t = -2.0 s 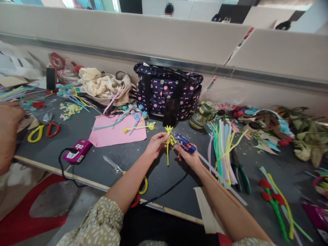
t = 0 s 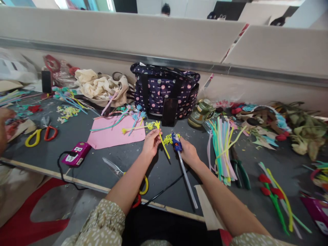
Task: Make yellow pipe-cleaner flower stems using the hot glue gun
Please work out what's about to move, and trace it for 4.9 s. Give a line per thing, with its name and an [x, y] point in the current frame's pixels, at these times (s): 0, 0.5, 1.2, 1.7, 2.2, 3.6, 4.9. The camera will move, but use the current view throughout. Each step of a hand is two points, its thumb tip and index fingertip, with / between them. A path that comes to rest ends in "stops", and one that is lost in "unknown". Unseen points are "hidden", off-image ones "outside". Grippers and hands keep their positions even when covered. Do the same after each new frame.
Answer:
blue hot glue gun: [176, 142] [184, 138] [186, 137] [184, 137] [196, 133] [194, 135] [191, 136]
yellow pipe-cleaner flower stem: [162, 139] [162, 140] [164, 142] [164, 142] [167, 149] [168, 156] [167, 156]
left hand: [160, 130]/[160, 130] [161, 131]/[160, 130] [164, 133]/[163, 132] [165, 133]/[164, 133] [173, 140]/[172, 141] [177, 147]/[176, 148] [177, 147]/[176, 148]
right hand: [178, 147]/[178, 145] [182, 143]/[182, 141] [182, 143]/[184, 142] [181, 144]/[184, 143] [186, 138]/[189, 138] [183, 138]/[186, 139] [183, 141]/[185, 139]

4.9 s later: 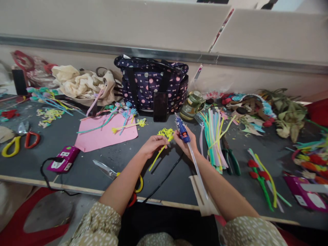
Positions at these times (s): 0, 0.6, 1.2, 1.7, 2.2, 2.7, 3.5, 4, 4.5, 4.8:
blue hot glue gun: [182, 130] [181, 131] [193, 128] [184, 131] [184, 130] [183, 130] [183, 131] [181, 133] [178, 136] [177, 137]
yellow pipe-cleaner flower stem: [159, 152] [159, 152] [163, 146] [162, 142] [158, 140] [157, 140] [156, 140] [157, 141] [160, 141] [160, 141]
left hand: [169, 143]/[168, 144] [169, 143]/[168, 144] [168, 138]/[168, 139] [164, 135]/[164, 135] [162, 132]/[162, 132] stops
right hand: [175, 135]/[177, 134] [175, 137]/[176, 134] [181, 129]/[184, 132] [175, 134]/[179, 134] [175, 134]/[178, 134] [175, 134]/[178, 134] [175, 132]/[174, 132] [172, 133]/[173, 135] [169, 138]/[169, 136] [168, 141]/[169, 141]

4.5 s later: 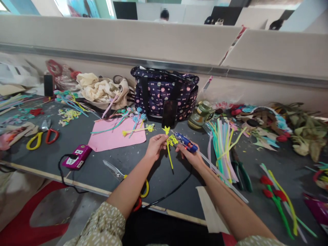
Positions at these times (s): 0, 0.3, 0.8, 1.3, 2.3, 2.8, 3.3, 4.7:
blue hot glue gun: [187, 143] [186, 144] [186, 144] [186, 144] [186, 145] [185, 145] [192, 136] [187, 138]
right hand: [178, 145]/[177, 143] [176, 147]/[178, 147] [177, 147]/[179, 150] [176, 147]/[181, 151] [176, 148]/[180, 152] [176, 148]/[180, 152] [186, 140]/[187, 140] [176, 143]/[179, 143]

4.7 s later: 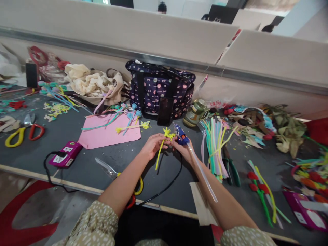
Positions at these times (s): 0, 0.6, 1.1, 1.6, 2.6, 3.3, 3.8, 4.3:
blue hot glue gun: [181, 135] [184, 134] [189, 134] [187, 136] [186, 138] [184, 139] [184, 138] [181, 141]
yellow pipe-cleaner flower stem: [161, 148] [161, 147] [156, 153] stops
left hand: [166, 138]/[165, 138] [166, 138]/[165, 138] [168, 145]/[167, 146] [169, 148]/[168, 150] stops
right hand: [171, 141]/[174, 141] [174, 138]/[176, 140] [179, 140]/[182, 141] [178, 145]/[181, 143] [177, 146]/[180, 145] [176, 146]/[179, 142] [177, 145]/[180, 142] [177, 147]/[179, 145]

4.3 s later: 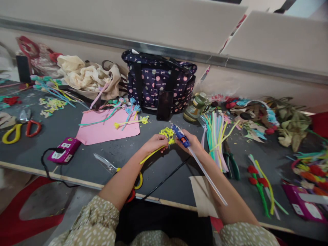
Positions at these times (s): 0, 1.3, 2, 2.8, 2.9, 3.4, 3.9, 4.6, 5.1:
blue hot glue gun: [181, 136] [180, 137] [191, 131] [183, 133] [182, 133] [182, 133] [181, 137] stops
yellow pipe-cleaner flower stem: [156, 150] [156, 151] [164, 141] [161, 136] [160, 136] [159, 135] [160, 138] [162, 140] [162, 140]
left hand: [168, 144]/[168, 145] [169, 145]/[168, 145] [168, 134]/[166, 135] [163, 128]/[163, 131] [162, 127]/[163, 130] [163, 129]/[159, 130] [162, 128]/[160, 129] [164, 129]/[163, 131] [164, 130]/[163, 131]
right hand: [177, 142]/[179, 140] [179, 142]/[180, 140] [181, 134]/[183, 134] [174, 137]/[176, 136] [173, 137]/[176, 136] [174, 136]/[176, 136] [172, 140]/[173, 139] [171, 141]/[171, 138] [171, 141]/[172, 141]

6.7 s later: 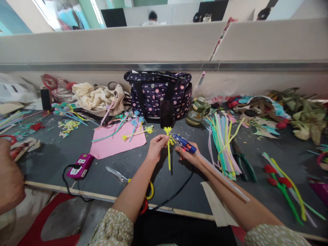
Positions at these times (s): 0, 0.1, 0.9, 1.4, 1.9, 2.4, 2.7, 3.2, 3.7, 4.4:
blue hot glue gun: [184, 143] [185, 144] [189, 139] [183, 134] [175, 139] [174, 138] [181, 135] [186, 133] stops
yellow pipe-cleaner flower stem: [169, 148] [169, 148] [168, 147] [162, 145] [161, 145] [162, 145] [163, 145] [167, 148] [167, 148] [166, 152]
left hand: [169, 137]/[169, 139] [169, 137]/[169, 139] [168, 137]/[167, 138] [162, 136]/[161, 137] [161, 135]/[160, 137] [162, 135]/[161, 137] [163, 135]/[162, 136] [170, 138]/[169, 139] [170, 138]/[169, 139] [173, 141]/[172, 142]
right hand: [176, 148]/[178, 150] [176, 148]/[178, 150] [181, 144]/[183, 144] [180, 141]/[180, 138] [176, 144]/[176, 141] [175, 145]/[176, 141] [176, 141]/[178, 141] [178, 138]/[180, 139] [178, 138]/[179, 139] [180, 138]/[182, 137]

